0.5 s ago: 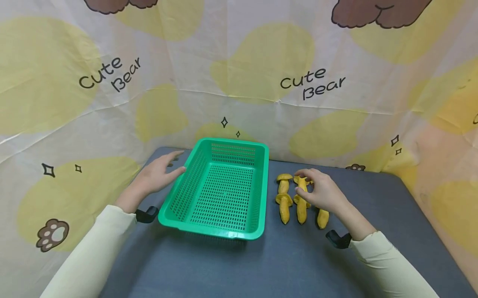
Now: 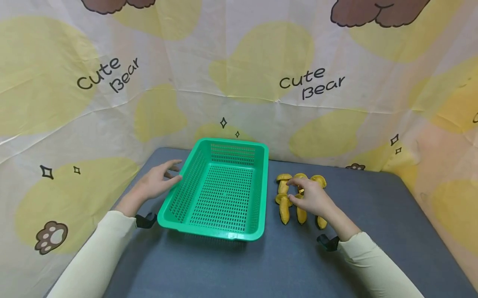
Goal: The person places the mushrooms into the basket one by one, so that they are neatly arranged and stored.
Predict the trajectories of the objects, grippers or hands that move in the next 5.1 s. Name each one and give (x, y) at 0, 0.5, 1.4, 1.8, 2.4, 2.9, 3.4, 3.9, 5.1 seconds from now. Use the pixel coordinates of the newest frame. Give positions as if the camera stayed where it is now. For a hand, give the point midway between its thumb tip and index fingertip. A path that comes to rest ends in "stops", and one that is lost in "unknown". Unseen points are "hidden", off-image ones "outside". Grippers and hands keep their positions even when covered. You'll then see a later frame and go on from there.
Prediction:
yellow mushroom: (284, 209) (284, 209) (284, 209) (284, 209) (284, 198) (285, 183) (280, 171) (266, 164) (221, 156)
right hand: (285, 191) (279, 196) (278, 196) (278, 195) (282, 185) (286, 170) (280, 159) (266, 150) (222, 142)

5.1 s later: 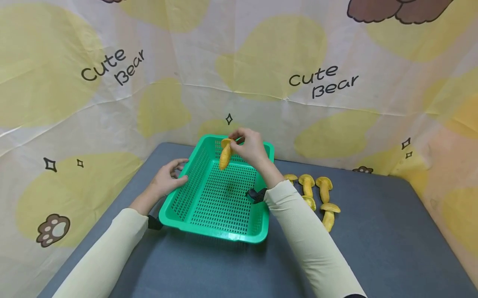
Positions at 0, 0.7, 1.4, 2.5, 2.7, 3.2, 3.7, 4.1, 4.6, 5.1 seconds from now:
yellow mushroom: (226, 154) (211, 157) (214, 167) (215, 172) stops
right hand: (227, 140) (215, 146) (216, 157) (216, 162) (216, 162) (215, 162) (213, 160) (211, 154) (212, 139) (222, 134)

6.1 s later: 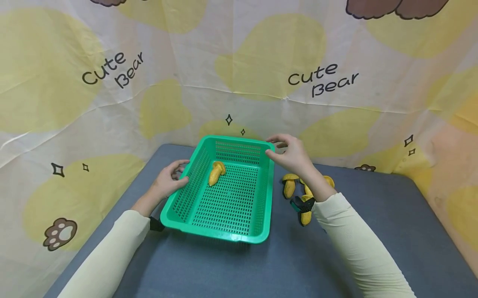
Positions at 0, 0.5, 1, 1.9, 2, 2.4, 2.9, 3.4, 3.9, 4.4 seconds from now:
yellow mushroom: (290, 185) (290, 185) (290, 185) (288, 186) (288, 186) (288, 186) (287, 182) (287, 174) (283, 167) (272, 163)
right hand: (263, 147) (277, 161) (279, 175) (279, 179) (279, 179) (280, 178) (281, 173) (282, 165) (278, 158) (267, 152)

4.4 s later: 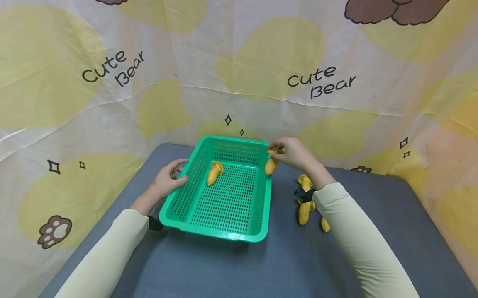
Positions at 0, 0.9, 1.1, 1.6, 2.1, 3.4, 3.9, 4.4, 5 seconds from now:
yellow mushroom: (272, 162) (246, 158) (242, 159) (233, 161) (228, 164) (231, 177) stops
right hand: (266, 152) (242, 149) (237, 150) (230, 152) (225, 155) (226, 169) (226, 169) (225, 165) (226, 155)

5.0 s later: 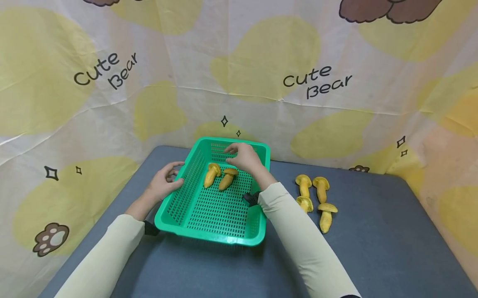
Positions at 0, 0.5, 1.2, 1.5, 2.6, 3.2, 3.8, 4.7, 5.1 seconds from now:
yellow mushroom: (305, 204) (305, 204) (305, 204) (305, 204) (305, 204) (301, 212) (301, 212) (294, 194) (288, 189)
right hand: (222, 156) (234, 157) (263, 171) (277, 179) (298, 197) (298, 199) (298, 198) (293, 181) (287, 176)

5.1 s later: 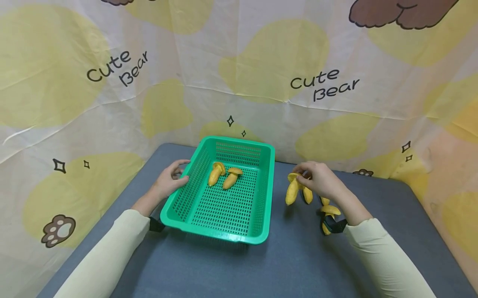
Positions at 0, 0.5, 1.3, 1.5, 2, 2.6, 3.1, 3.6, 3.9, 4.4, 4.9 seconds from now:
yellow mushroom: (293, 189) (286, 184) (265, 177) (261, 176) (255, 175) (249, 178) (249, 179) stops
right hand: (292, 177) (287, 171) (265, 164) (259, 164) (252, 163) (245, 167) (244, 168) (246, 170) stops

